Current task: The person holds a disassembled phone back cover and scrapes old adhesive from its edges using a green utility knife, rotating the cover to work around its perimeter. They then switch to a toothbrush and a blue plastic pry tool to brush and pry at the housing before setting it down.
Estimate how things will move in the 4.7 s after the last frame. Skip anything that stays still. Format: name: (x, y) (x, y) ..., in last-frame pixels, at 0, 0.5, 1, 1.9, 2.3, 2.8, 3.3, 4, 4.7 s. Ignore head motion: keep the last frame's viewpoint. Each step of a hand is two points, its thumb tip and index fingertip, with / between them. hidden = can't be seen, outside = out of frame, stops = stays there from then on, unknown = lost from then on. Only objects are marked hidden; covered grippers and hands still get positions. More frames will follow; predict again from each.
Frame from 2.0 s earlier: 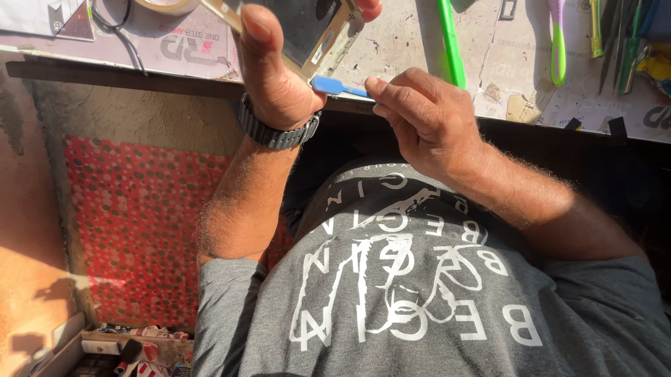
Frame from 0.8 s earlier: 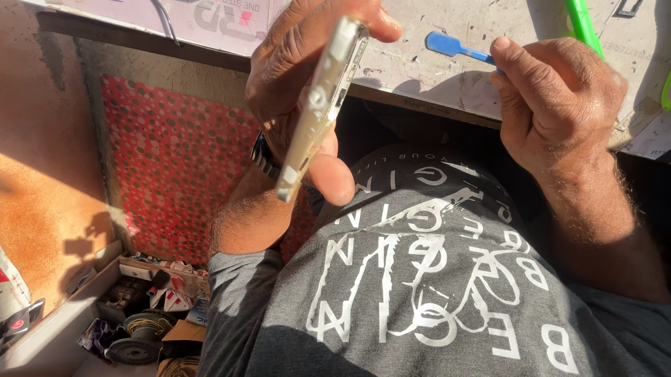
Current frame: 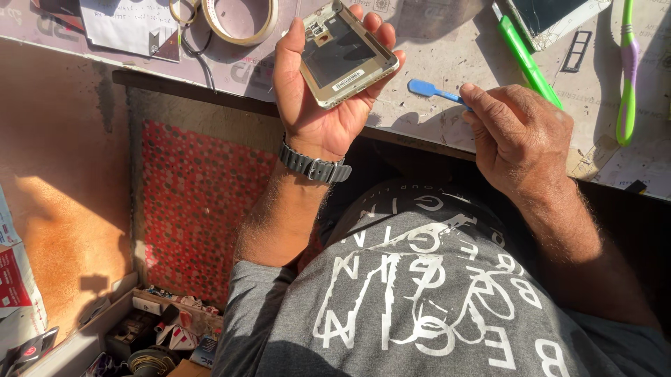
gold phone back cover: (341, 52) (337, 51) (326, 55) (331, 72) (346, 102) (336, 78) (330, 70) (349, 80) (349, 108)
left hand: (292, 24)/(353, 20) (282, 23)/(352, 13) (273, 24)/(345, 14) (300, 130)/(382, 44) (335, 197)/(358, 72) (317, 174)/(383, 49) (309, 149)/(369, 37) (300, 117)/(373, 24) (324, 125)/(381, 86)

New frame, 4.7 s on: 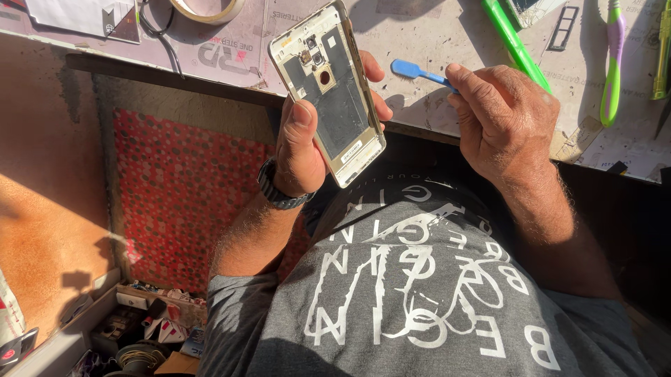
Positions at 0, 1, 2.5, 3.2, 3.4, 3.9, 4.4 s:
gold phone back cover: (327, 92) (339, 112) (300, 155) (293, 152) (295, 150) (303, 146) (285, 142)
left hand: (299, 112)/(362, 68) (335, 141)/(369, 91) (335, 200)/(292, 108) (290, 183)/(311, 121) (282, 172)/(317, 120) (299, 178)/(317, 114) (274, 162)/(318, 112)

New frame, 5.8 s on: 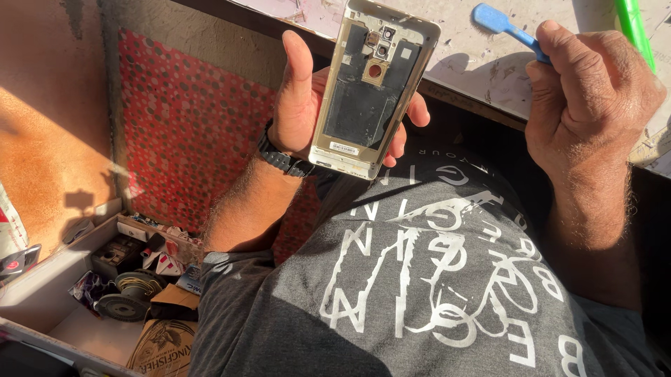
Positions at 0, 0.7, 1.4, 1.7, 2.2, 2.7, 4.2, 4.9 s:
gold phone back cover: (371, 92) (361, 71) (343, 65) (344, 62) (346, 55) (352, 63) (317, 36) (322, 2)
blue toothbrush: (529, 41) (530, 37) (543, 36) (538, 36) (525, 33) (502, 28) stops
left hand: (279, 40)/(404, 82) (270, 42)/(395, 64) (269, 29)/(384, 55) (282, 41)/(382, 41) (267, 29)/(399, 36) (263, 17)/(400, 33) outside outside
right hand: (543, 72)/(547, 47) (540, 71)/(548, 44) (551, 60)/(550, 35) (541, 60)/(542, 32) (536, 67)/(543, 31) (506, 40)/(516, 22) (514, 41)/(521, 25) (514, 44)/(521, 26)

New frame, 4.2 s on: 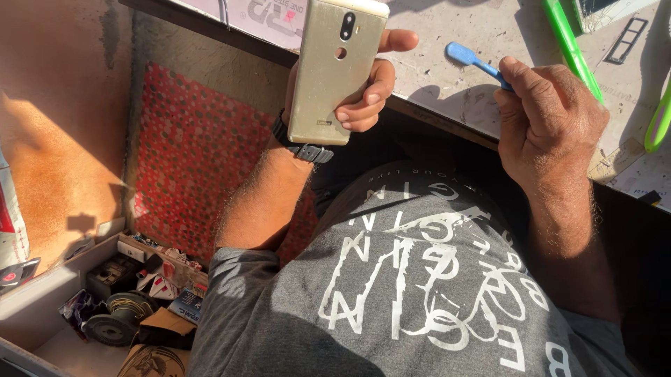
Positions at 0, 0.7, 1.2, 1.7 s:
gold phone back cover: (335, 71) (342, 44) (368, 18) (393, 23)
blue toothbrush: (494, 72) (495, 73) (529, 95) (519, 125)
left hand: (332, 32)/(414, 39) (338, 10)/(420, 12) outside outside
right hand: (504, 83)/(508, 70) (503, 86)/(509, 71) (528, 105)/(549, 81) (519, 138)/(547, 105)

